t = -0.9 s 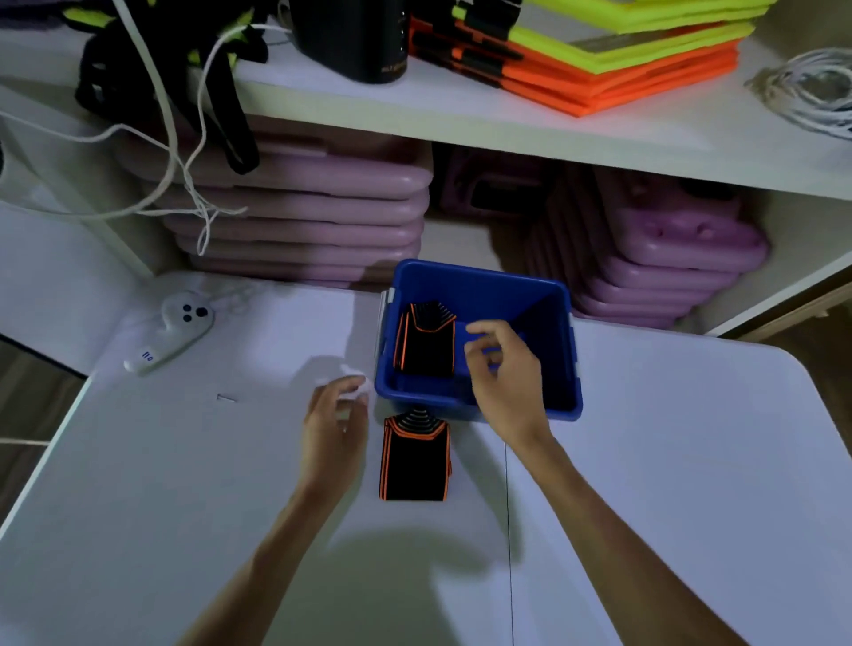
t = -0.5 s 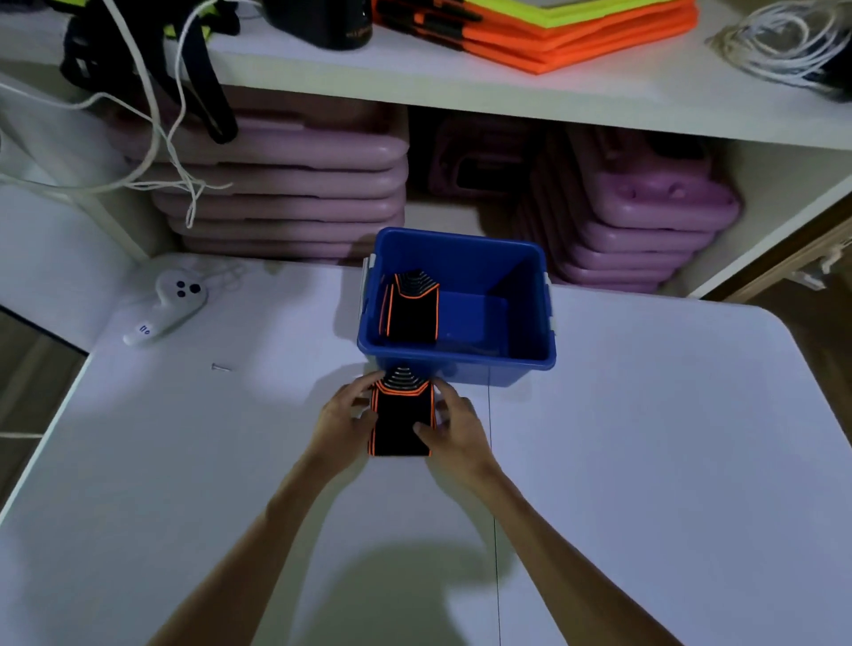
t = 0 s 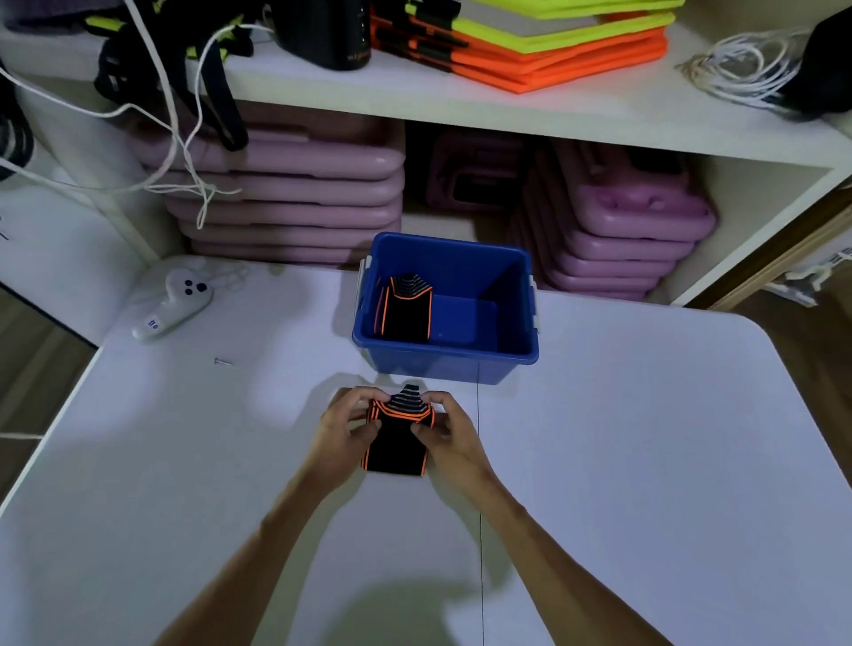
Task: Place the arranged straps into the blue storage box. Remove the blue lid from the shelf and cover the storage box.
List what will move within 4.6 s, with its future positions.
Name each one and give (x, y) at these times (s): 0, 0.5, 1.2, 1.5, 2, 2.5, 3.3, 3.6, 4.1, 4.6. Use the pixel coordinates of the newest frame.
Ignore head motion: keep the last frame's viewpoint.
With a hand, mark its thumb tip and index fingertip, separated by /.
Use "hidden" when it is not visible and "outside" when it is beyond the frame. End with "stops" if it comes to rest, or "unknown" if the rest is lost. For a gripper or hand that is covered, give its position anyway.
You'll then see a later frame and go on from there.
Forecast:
folded black straps with orange trim: (398, 434) (451, 313) (452, 311) (453, 300) (499, 280) (499, 280) (499, 280) (499, 280) (499, 280) hidden
blue lid with black handle: hidden hidden hidden hidden hidden hidden hidden hidden outside (455, 300)
left hand: (368, 427)/(388, 400) (374, 313)/(381, 283) (368, 294)/(376, 269) (372, 281)/(377, 257) outside unknown
right hand: (420, 432)/(417, 408) (472, 311)/(478, 283) (473, 307)/(465, 291) (466, 297)/(477, 273) outside unknown

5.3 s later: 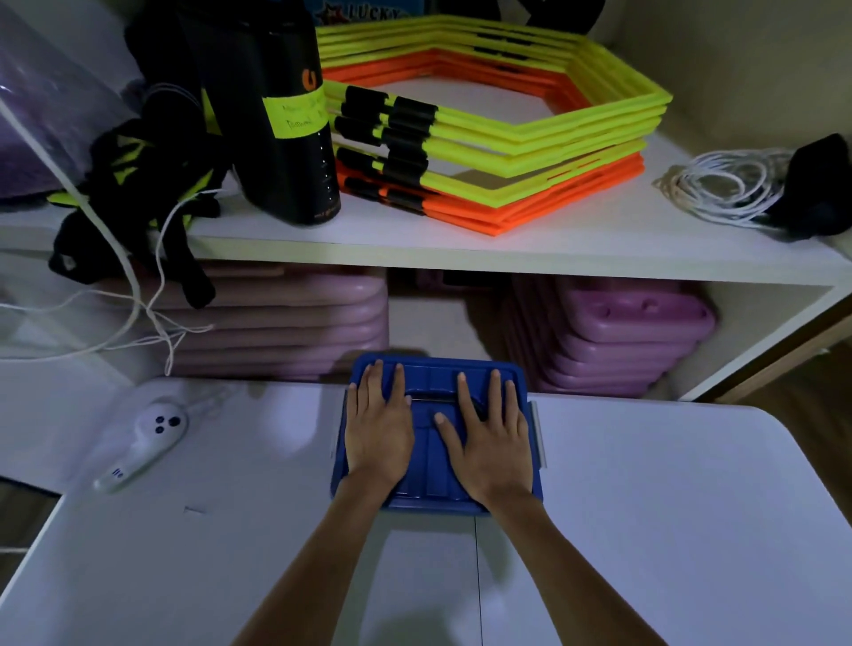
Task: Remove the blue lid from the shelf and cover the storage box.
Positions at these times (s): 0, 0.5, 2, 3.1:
left hand: (406, 398)/(392, 365) (394, 408)/(352, 381) (413, 425)/(369, 391) (413, 424)/(367, 390)
right hand: (441, 417)/(469, 372) (456, 415)/(470, 373) (488, 417)/(517, 425) (494, 434)/(512, 386)

